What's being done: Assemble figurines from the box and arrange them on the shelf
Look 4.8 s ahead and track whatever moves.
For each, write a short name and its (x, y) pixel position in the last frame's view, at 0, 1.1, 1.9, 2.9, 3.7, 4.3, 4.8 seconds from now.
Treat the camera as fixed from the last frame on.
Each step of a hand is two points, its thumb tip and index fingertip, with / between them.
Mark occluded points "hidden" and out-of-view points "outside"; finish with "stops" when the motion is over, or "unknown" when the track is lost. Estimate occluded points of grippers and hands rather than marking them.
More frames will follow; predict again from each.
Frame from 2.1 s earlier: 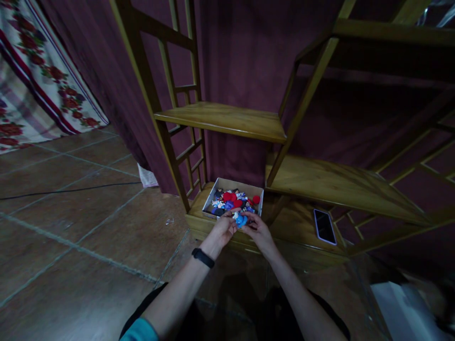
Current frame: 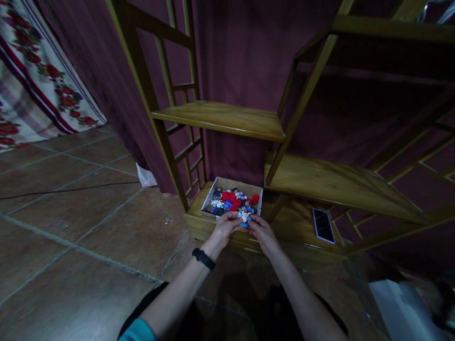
left hand: (244, 220)/(241, 215) (243, 221)/(245, 211) (245, 228)/(254, 216) (249, 232)/(258, 221) (241, 221)/(241, 220) (235, 218)/(234, 216) (236, 223)/(235, 216)

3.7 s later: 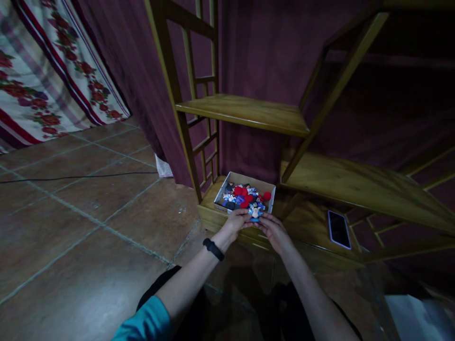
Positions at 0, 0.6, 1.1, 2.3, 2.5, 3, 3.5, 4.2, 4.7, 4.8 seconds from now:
left hand: (254, 216)/(253, 214) (248, 212)/(247, 210) (249, 217)/(248, 210) (248, 210)/(249, 209) (246, 208)/(249, 208) (251, 210)/(249, 208) (257, 213)/(255, 210) (257, 215)/(255, 209) (254, 211)/(252, 208) (253, 211)/(252, 208)
right hand: (261, 219)/(261, 215) (258, 215)/(257, 213) (259, 215)/(258, 210) (258, 213)/(257, 209) (253, 215)/(253, 209) (259, 213)/(256, 209) (264, 213)/(263, 211) stops

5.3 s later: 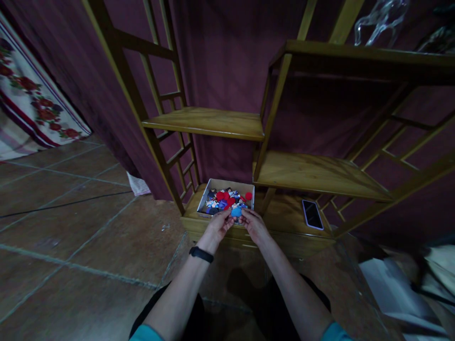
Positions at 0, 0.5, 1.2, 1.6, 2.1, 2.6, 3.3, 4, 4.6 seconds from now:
left hand: (231, 209)/(232, 212) (232, 215)/(231, 208) (233, 213)/(232, 208) (233, 208)/(232, 203) (235, 210)/(233, 206) (231, 212)/(231, 208) (241, 218)/(238, 209) (239, 216)/(238, 208) (237, 214)/(237, 211)

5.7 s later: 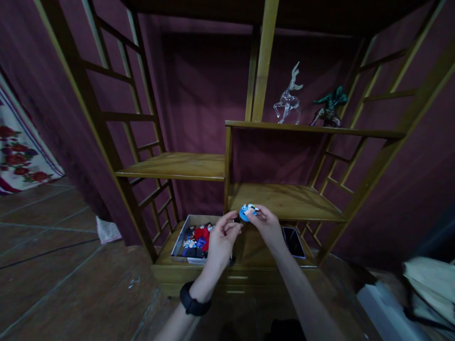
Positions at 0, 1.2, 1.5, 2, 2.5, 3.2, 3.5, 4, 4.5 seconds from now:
cow figurine with blue base: (248, 211) (237, 202) stops
left hand: (242, 227)/(237, 214) (209, 236)/(210, 234) (206, 236)/(206, 233) (202, 236)/(202, 232) (199, 236)/(199, 231) (186, 239)/(185, 234) (173, 239)/(171, 235) (166, 238)/(164, 235) (164, 239)/(163, 235)
right hand: (249, 215)/(249, 208) (237, 204)/(237, 198) (236, 204)/(236, 199) (236, 203)/(237, 199) (237, 203)/(237, 199) (218, 251)/(210, 252) (217, 240)/(211, 235) (211, 242)/(208, 241) (190, 246)/(191, 239)

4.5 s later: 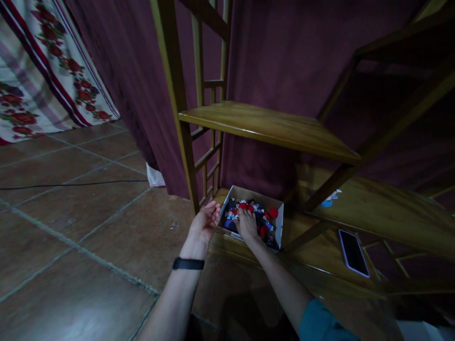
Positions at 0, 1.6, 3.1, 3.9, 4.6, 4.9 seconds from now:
round blue base: hidden hidden hidden (254, 217) (265, 224) (262, 226)
left hand: (216, 208)/(215, 203) (250, 213)/(250, 210) (239, 214)/(240, 210) (249, 215)/(254, 218) (262, 226)/(261, 223) (269, 233)/(262, 218)
right hand: (236, 219)/(236, 212) (278, 227)/(279, 224) (277, 229)/(277, 225) (284, 226)/(281, 222) (278, 226)/(277, 222) (279, 224)/(278, 218)

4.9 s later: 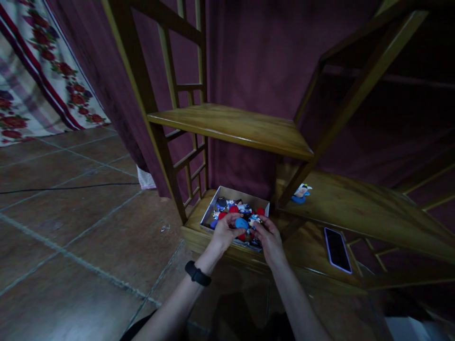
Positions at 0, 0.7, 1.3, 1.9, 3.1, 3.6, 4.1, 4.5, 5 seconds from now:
small blue and white figurine: (254, 223) (253, 221) (254, 220) (254, 221) (250, 219) (245, 223) (233, 217) (241, 222) (241, 224)
left hand: (248, 230)/(242, 217) (245, 226)/(244, 217) (246, 226)/(245, 221) (245, 226)/(244, 222) (244, 225)/(242, 221) (241, 225)/(238, 225) (231, 223)/(229, 220) (241, 227)/(238, 222) (242, 226)/(240, 225)
right hand: (257, 222)/(258, 217) (253, 224)/(255, 216) (255, 223)/(257, 216) (254, 224)/(255, 218) (250, 223)/(251, 218) (247, 227)/(247, 219) (243, 226)/(242, 219) (245, 225)/(243, 221) (246, 227)/(245, 224)

